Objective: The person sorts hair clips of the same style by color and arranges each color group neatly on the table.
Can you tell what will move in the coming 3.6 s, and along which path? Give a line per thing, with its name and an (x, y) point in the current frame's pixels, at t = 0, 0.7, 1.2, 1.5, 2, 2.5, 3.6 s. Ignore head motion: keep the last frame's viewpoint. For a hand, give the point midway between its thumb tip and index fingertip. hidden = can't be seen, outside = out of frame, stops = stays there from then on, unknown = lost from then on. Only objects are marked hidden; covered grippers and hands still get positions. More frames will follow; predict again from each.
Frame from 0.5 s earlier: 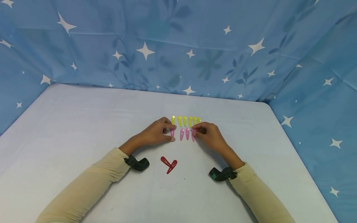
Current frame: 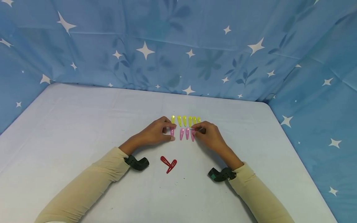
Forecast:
red snap hair clip: (172, 166) (172, 166) (172, 166) (172, 166) (172, 167) (170, 166) (186, 157)
left hand: (178, 133) (176, 129) (174, 140) (169, 147) (167, 159) (166, 163) (170, 154)
right hand: (196, 131) (190, 135) (181, 151) (179, 156) (176, 162) (178, 164) (183, 151)

